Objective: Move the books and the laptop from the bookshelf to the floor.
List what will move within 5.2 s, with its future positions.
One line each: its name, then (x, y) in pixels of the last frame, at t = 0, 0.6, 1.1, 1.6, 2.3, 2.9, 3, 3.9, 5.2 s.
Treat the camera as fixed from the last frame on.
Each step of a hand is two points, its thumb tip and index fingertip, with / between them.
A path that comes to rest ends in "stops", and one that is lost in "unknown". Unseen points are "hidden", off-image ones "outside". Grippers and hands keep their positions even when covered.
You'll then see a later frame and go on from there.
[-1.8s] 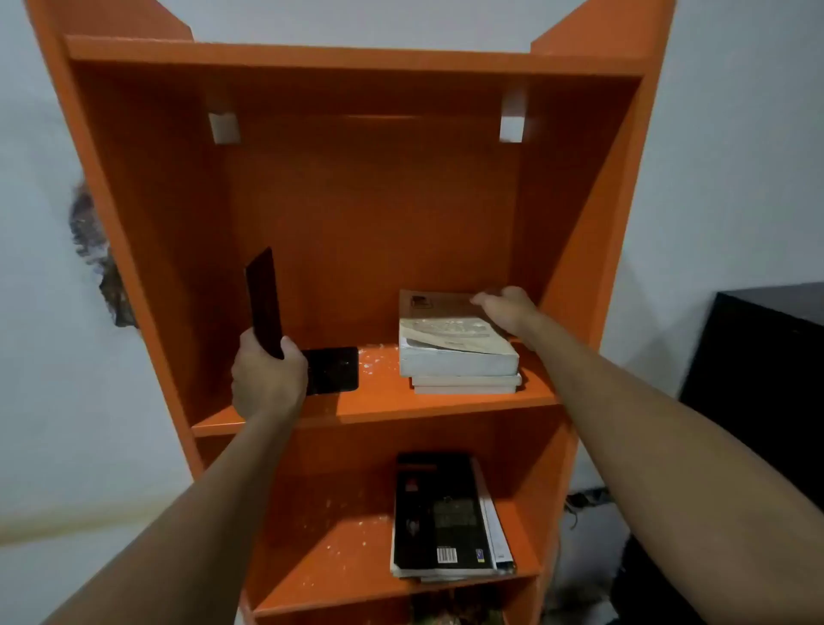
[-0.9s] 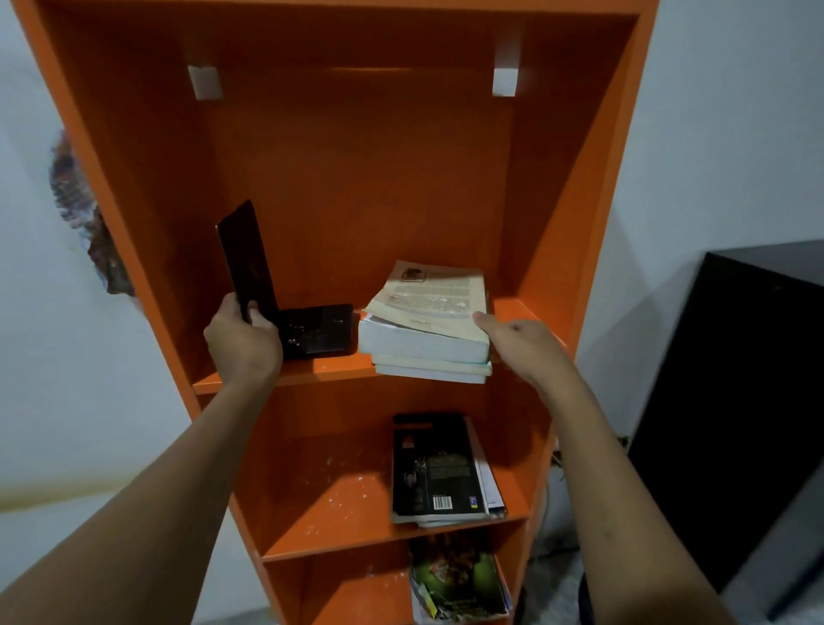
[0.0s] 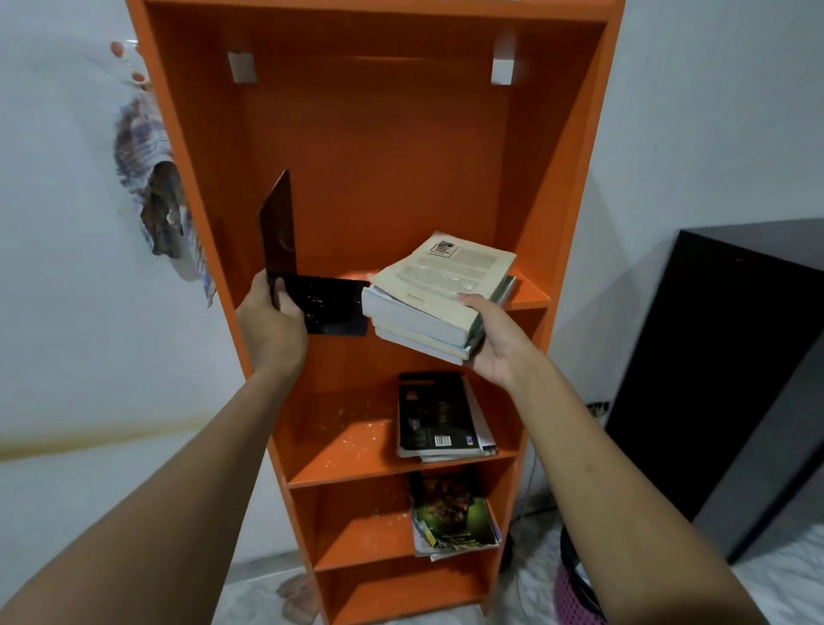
black L-shaped metal bookend: (301, 278) (287, 353) (349, 496) outside outside outside stops
stack of thick cream books: (440, 294) (452, 376) (499, 533) outside outside outside outside outside outside
stack of green Misteri magazines: (452, 513) (452, 513) (452, 513) (452, 513) hidden hidden hidden (448, 532) (417, 497)
left hand: (276, 281)/(287, 281) (257, 369)/(271, 367) (320, 513)/(327, 507) outside outside outside outside (434, 548)/(434, 546) (416, 502)/(409, 492)
right hand: (453, 301)/(451, 303) (471, 386)/(466, 373) (529, 545)/(515, 525) outside outside outside outside (475, 549)/(465, 524) (459, 467)/(453, 433)

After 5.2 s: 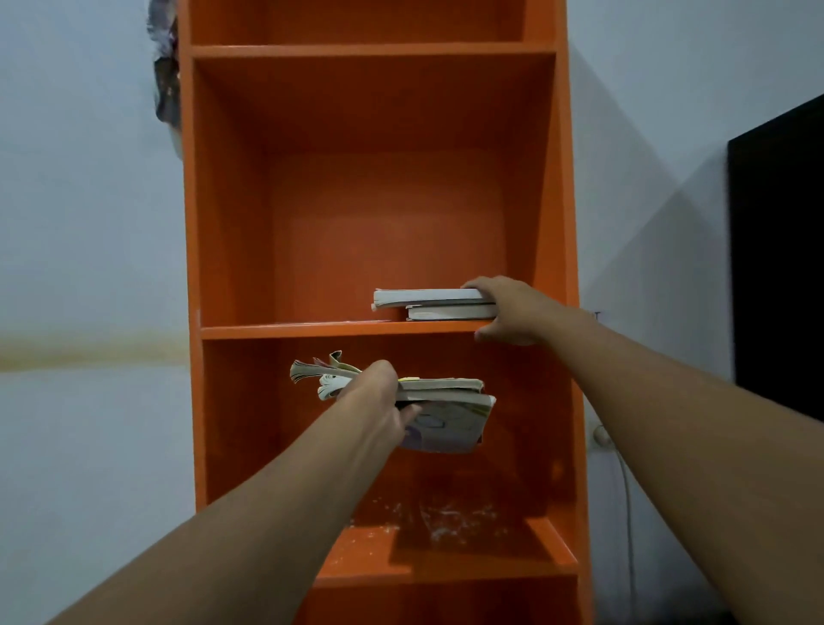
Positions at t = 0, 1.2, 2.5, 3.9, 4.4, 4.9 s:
stack of books with black cover: (435, 304) (421, 317) outside outside hidden hidden
stack of green Misteri magazines: (406, 401) (351, 411) outside outside outside outside
left hand: (400, 382)/(390, 382) (346, 392)/(343, 390) outside outside outside outside
right hand: (472, 338)/(459, 289) (438, 332)/(451, 340) outside outside outside outside

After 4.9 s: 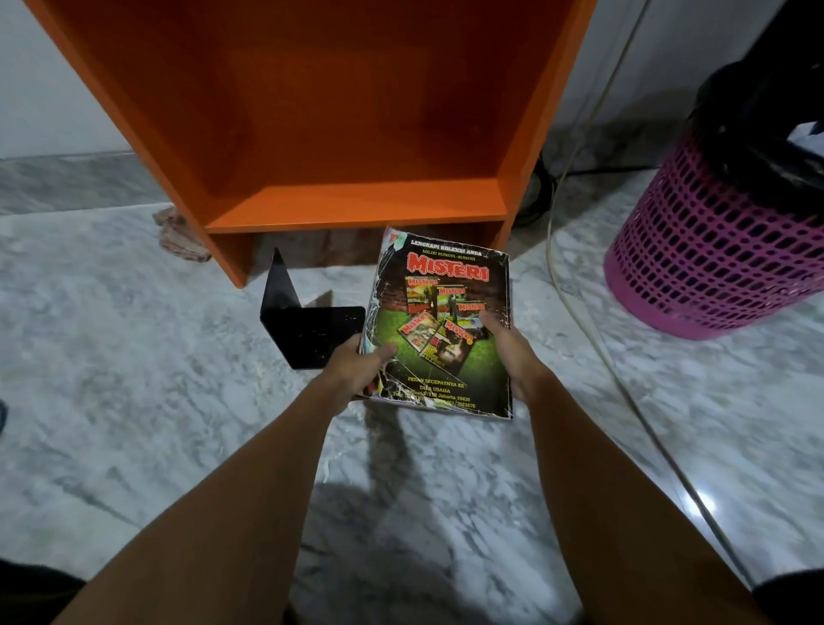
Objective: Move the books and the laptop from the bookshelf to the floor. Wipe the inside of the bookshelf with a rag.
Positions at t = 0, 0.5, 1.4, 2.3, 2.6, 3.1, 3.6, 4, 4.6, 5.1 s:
left hand: (396, 346)/(385, 345) (391, 366)/(380, 362) unknown
right hand: (477, 304)/(477, 322) (471, 322)/(478, 334) unknown

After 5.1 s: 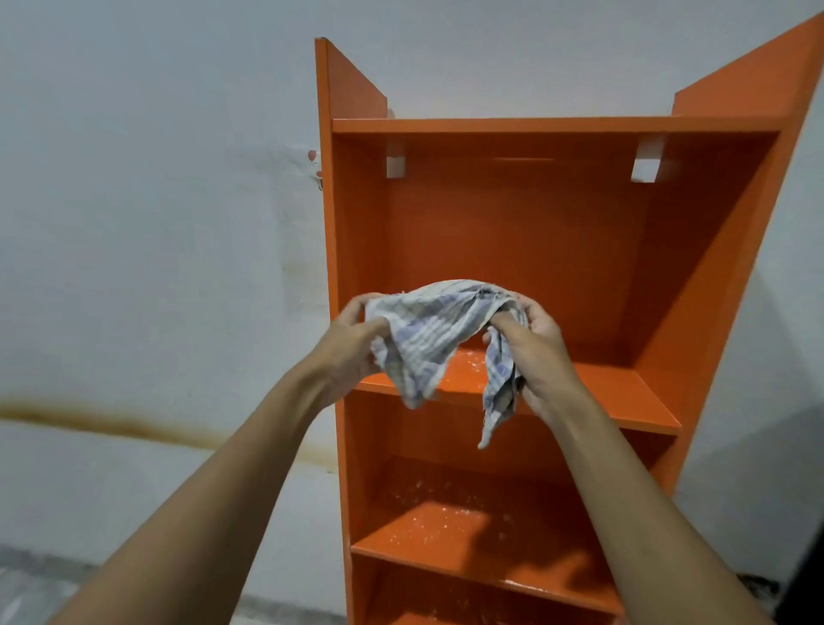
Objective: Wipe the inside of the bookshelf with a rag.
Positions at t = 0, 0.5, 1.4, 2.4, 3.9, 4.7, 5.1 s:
checkered rag: (444, 329) (474, 360) (527, 290) (386, 369) (378, 346) (465, 325) (424, 370)
left hand: (392, 327)/(398, 303) (479, 359)/(494, 382) (381, 296)/(360, 274) (345, 320)/(333, 308) stops
right hand: (485, 311)/(488, 297) (486, 313)/(467, 324) (523, 287)/(523, 288) (407, 377)/(382, 364) (387, 354)/(376, 348) (460, 327)/(452, 327) (431, 379)/(417, 366)

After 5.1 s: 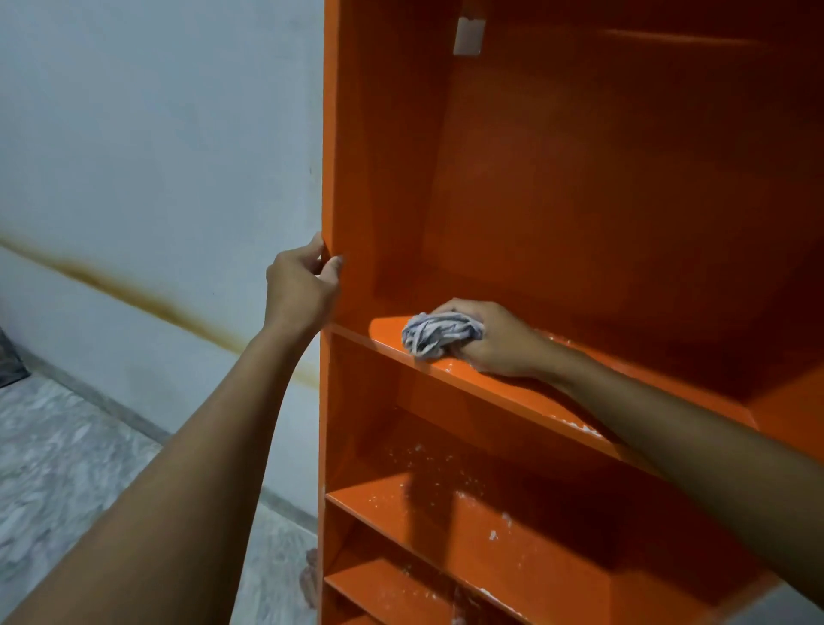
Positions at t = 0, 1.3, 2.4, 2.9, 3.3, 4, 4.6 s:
checkered rag: (440, 334) (414, 269) (366, 370) (555, 282) (510, 297) (582, 278) (500, 435)
left hand: (341, 251)/(331, 229) (342, 250)/(332, 229) (340, 250)/(328, 228) (377, 316)/(312, 313) (376, 329)/(364, 344) (392, 331)/(383, 347) (391, 331)/(380, 346)
right hand: (444, 349)/(430, 328) (419, 276)/(413, 275) (384, 374)/(351, 354) (564, 296)/(545, 279) (502, 296)/(494, 289) (577, 281)/(563, 266) (516, 440)/(487, 414)

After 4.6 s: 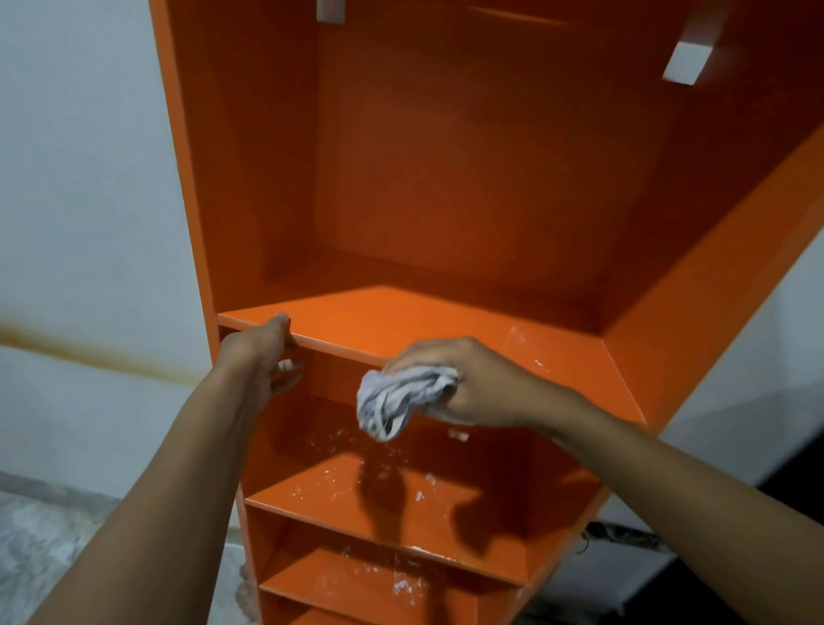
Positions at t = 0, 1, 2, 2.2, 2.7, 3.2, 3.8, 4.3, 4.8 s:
checkered rag: (402, 397) (480, 381) (426, 456) (507, 346) (529, 293) (393, 265) (298, 263) (325, 264) (270, 399)
left hand: (286, 315)/(278, 333) (313, 326)/(317, 340) (315, 324)/(315, 338) (315, 323)/(296, 339) (265, 291)/(194, 284) (215, 283)/(215, 279) stops
right hand: (416, 399)/(387, 379) (509, 396)/(463, 372) (466, 479)/(427, 420) (537, 381)/(504, 316) (538, 303)/(544, 301) (407, 272)/(402, 268) (312, 270)/(305, 272) (344, 268)/(312, 263) (312, 390)/(246, 383)

